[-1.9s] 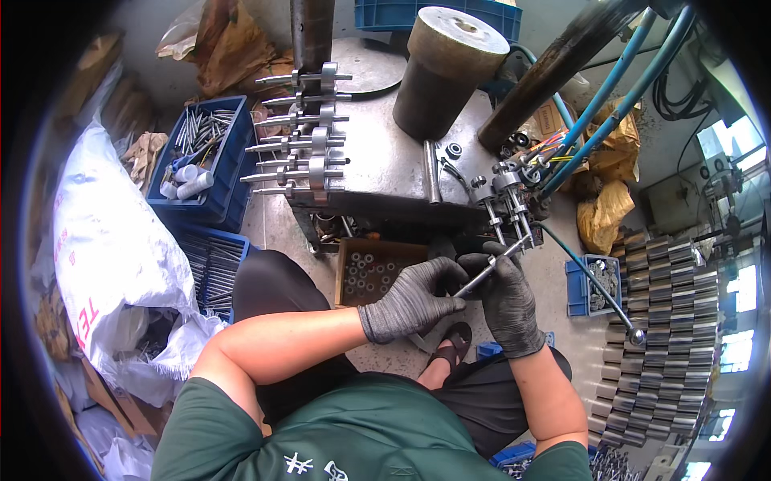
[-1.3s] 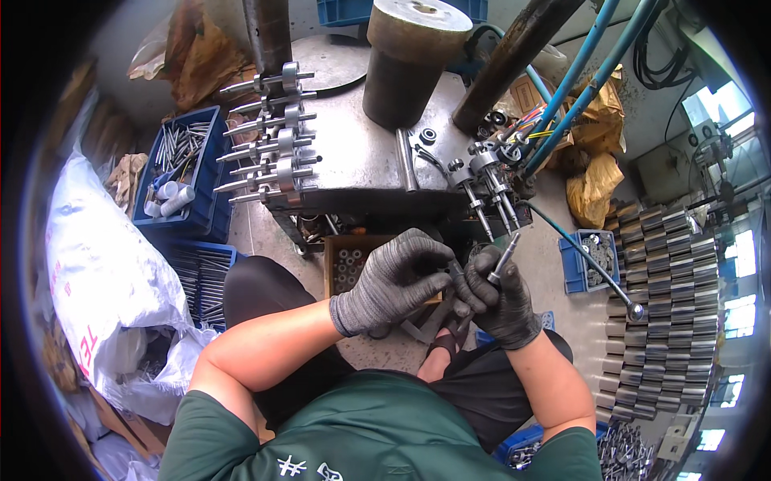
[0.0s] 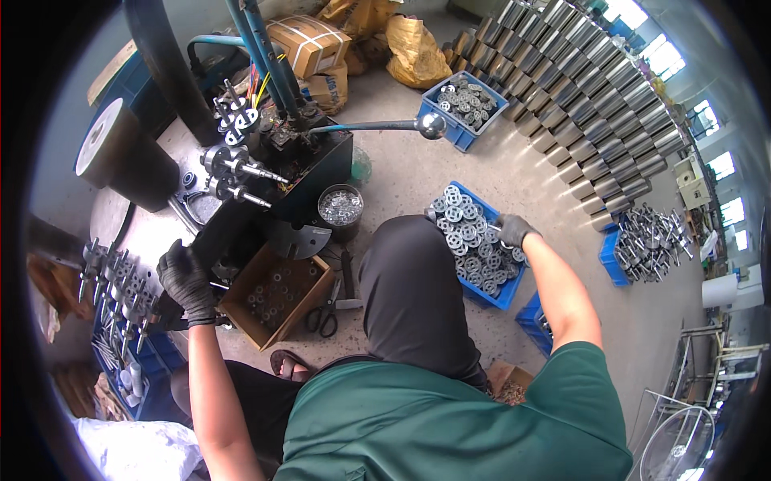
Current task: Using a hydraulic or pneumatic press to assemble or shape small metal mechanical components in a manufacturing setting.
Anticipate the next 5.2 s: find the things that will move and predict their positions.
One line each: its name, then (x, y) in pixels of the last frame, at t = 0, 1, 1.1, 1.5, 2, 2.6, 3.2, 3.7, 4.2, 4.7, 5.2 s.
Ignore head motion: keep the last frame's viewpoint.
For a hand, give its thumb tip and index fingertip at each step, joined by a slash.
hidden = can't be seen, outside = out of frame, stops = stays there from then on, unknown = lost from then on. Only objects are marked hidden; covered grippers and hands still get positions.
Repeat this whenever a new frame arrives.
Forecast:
steel shaft with small bearing: (498, 228) hidden hidden hidden hidden hidden (220, 233) (249, 230) (249, 232) (243, 230) (235, 235)
perforated metal wheel: hidden hidden hidden hidden (496, 272) (345, 214) (159, 223) (102, 144) (107, 113) (102, 120) (100, 127)
left hand: (187, 249)/(180, 240) (186, 255)/(179, 241) (186, 255)/(178, 240) (189, 254)/(180, 240) (187, 262)/(177, 248) (288, 292)/(285, 272) (244, 239)/(247, 218) (272, 243)/(276, 237) (260, 233)/(265, 227) (240, 225)/(246, 219) (241, 233)/(244, 231)
right hand: (499, 234)/(496, 227) (485, 257)/(494, 249) (480, 259)/(497, 247) (481, 265)/(500, 259) (488, 269)/(494, 268) (359, 255)/(348, 177) (176, 229)/(180, 192) (122, 138)/(125, 97) (121, 108)/(127, 84) (113, 108)/(121, 88) (304, 131)/(308, 114)

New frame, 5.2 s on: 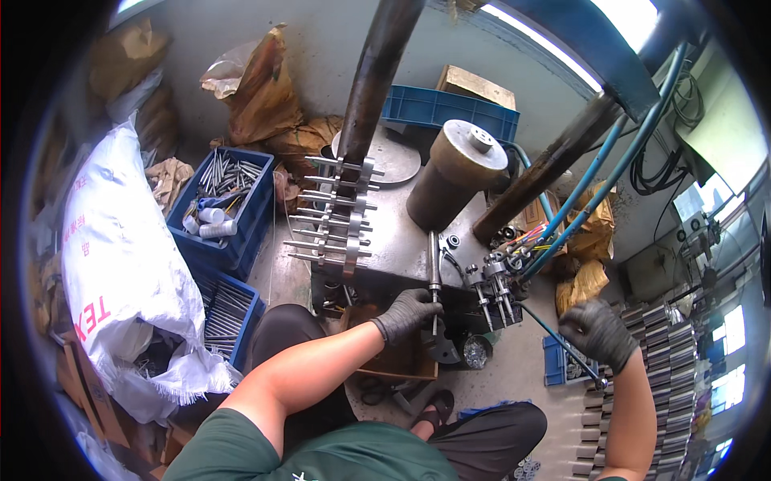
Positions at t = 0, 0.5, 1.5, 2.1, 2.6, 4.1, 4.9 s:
steel shaft with small bearing: (435, 303) (448, 246) (472, 116) (479, 112) (481, 113) stops
steel sleeve tube: (434, 257) (442, 280) (472, 50) (495, 57) (501, 57) (504, 65) (498, 68)
blue press lever with ball knob: (561, 343) (558, 334) (565, 295) (551, 333) (546, 348) (545, 349) (574, 320)
left hand: (442, 308)/(440, 308) (425, 305)/(427, 284) (478, 98)/(480, 85) (488, 111)/(482, 103) (490, 115)/(481, 111) stops
right hand: (563, 331)/(569, 324) (596, 345)/(599, 334) (614, 255)/(615, 249) (569, 372)/(569, 356) (552, 394)/(550, 383) (546, 397)/(552, 402) (614, 298)/(617, 289)

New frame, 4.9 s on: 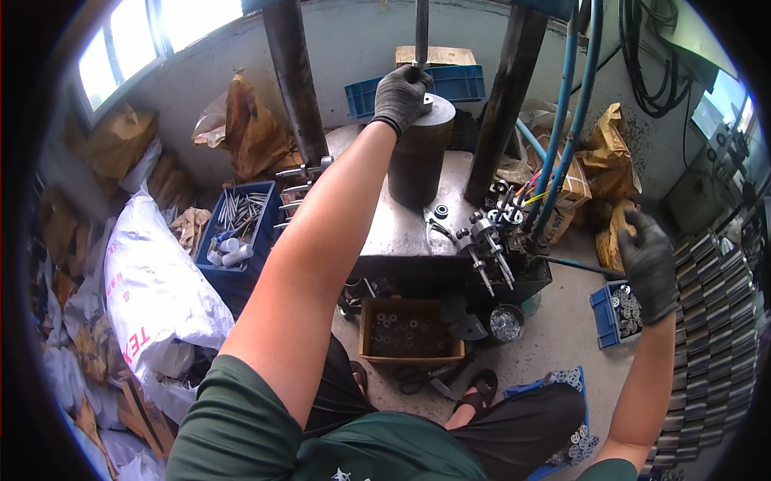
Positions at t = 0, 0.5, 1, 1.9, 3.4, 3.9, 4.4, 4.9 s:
steel shaft with small bearing: (422, 76) (423, 76) (419, 86) (420, 89) (416, 87) (417, 188) (416, 284) (425, 314)
perforated metal wheel: (425, 105) (425, 105) (425, 105) (425, 105) (422, 104) (439, 183) (417, 294) (431, 346)
steel sleeve tube: (422, 31) (423, 33) (421, 32) (422, 38) (417, 37) (431, 132) (416, 233) (418, 231)
blue press lever with ball knob: (583, 266) (561, 307) (563, 309) (564, 307) (587, 229) (588, 239) (586, 254) (586, 300)
left hand: (428, 79)/(424, 74) (430, 81)/(427, 77) (426, 66)/(422, 74) (422, 71)/(424, 83) (423, 74)/(426, 74) (428, 163)/(432, 151) (415, 252)/(424, 266) (435, 324)/(436, 317)
right hand: (623, 228)/(626, 216) (570, 367)/(569, 356) (570, 369)/(566, 357) (577, 362)/(573, 346) (608, 140)/(618, 152) (620, 171)/(622, 171) (620, 208)/(623, 206) (575, 299)/(589, 284)

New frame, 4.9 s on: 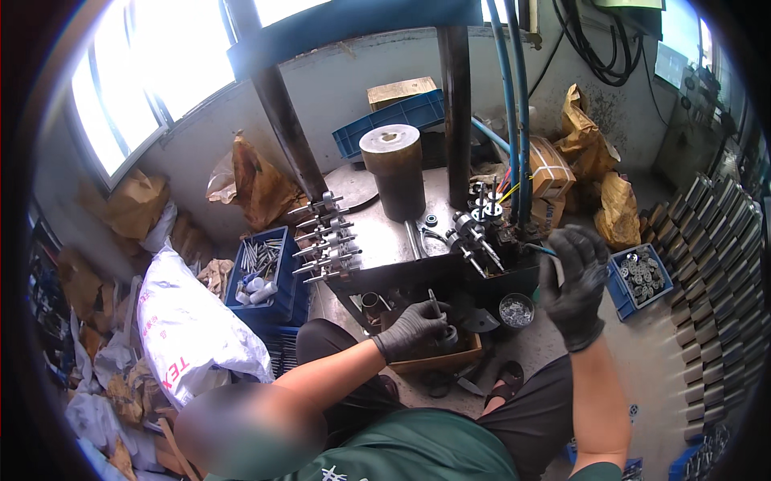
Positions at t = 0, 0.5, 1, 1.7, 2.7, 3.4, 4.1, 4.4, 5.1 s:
steel shaft with small bearing: (435, 308) (411, 268) (411, 269) (426, 270) (402, 258) (315, 207) stops
perforated metal wheel: (445, 334) (435, 298) (433, 291) (446, 290) (425, 273) (334, 202) (331, 209) stops
left hand: (445, 315)/(447, 309) (421, 279)/(420, 264) (419, 274)/(419, 261) (408, 279)/(406, 253) (405, 266)/(397, 251) (304, 216)/(310, 215) (296, 333)/(296, 330) (294, 377)/(291, 375) (308, 378)/(311, 375)
right hand: (546, 252)/(553, 235) (450, 289)/(428, 283) (450, 284)/(426, 288) (456, 299)/(443, 289) (463, 291)/(441, 299) (460, 291)/(444, 299) (500, 322)/(492, 314) (530, 321)/(528, 317) (545, 318)/(546, 313)

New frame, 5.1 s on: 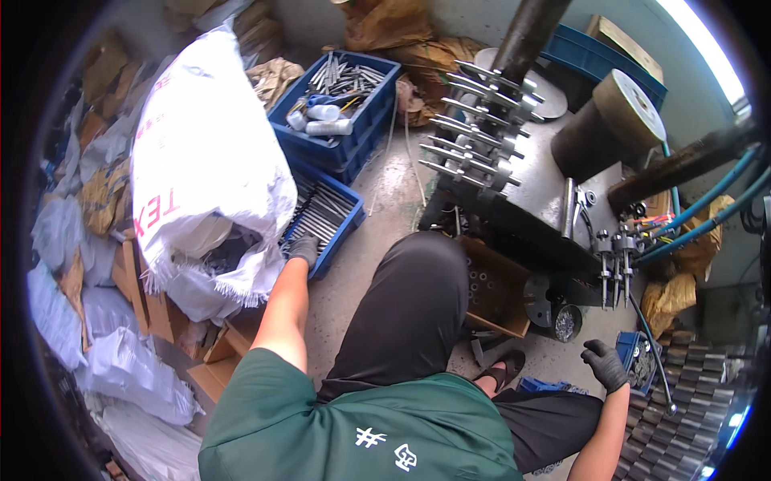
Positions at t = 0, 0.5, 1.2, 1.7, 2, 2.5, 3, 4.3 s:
steel shaft: hidden hidden (360, 160) (564, 217) (577, 207) (573, 185) (574, 192) (584, 294)
left hand: (319, 242)/(323, 238) (313, 236)/(313, 235) (359, 160)/(362, 154) (570, 223)/(572, 216) (581, 215)/(580, 203) (567, 206)/(562, 186) (567, 210)/(566, 190) (574, 315)/(586, 296)
right hand: (588, 357)/(588, 350) (586, 355)/(586, 348) (586, 351)/(588, 342) (560, 367)/(562, 358) (518, 350)/(519, 337) (470, 293)/(472, 276) (465, 290)/(468, 275) (595, 318)/(595, 307)

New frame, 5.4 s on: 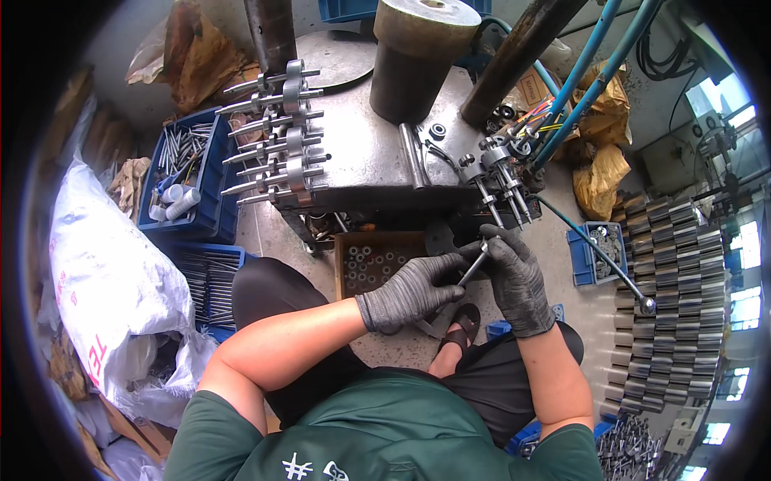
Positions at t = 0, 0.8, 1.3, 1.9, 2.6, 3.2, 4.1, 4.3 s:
steel shaft: (475, 266) (489, 259) (494, 252) (576, 316) hidden hidden hidden hidden
perforated metal wheel: hidden hidden hidden hidden hidden hidden (546, 376) (554, 406)
left hand: (462, 296)/(468, 271) (463, 292)/(466, 277) (460, 290)/(463, 275) (384, 186)/(386, 164) (365, 179)/(373, 157) (359, 178)/(373, 157) (362, 185)/(376, 162) (361, 191)/(366, 168)
right hand: (498, 242)/(482, 229) (504, 244)/(488, 232) (510, 243)/(490, 229) (570, 320)/(568, 313) (538, 375)/(539, 371) (523, 366)/(525, 365) (542, 377)/(542, 378) (561, 401)/(555, 403)

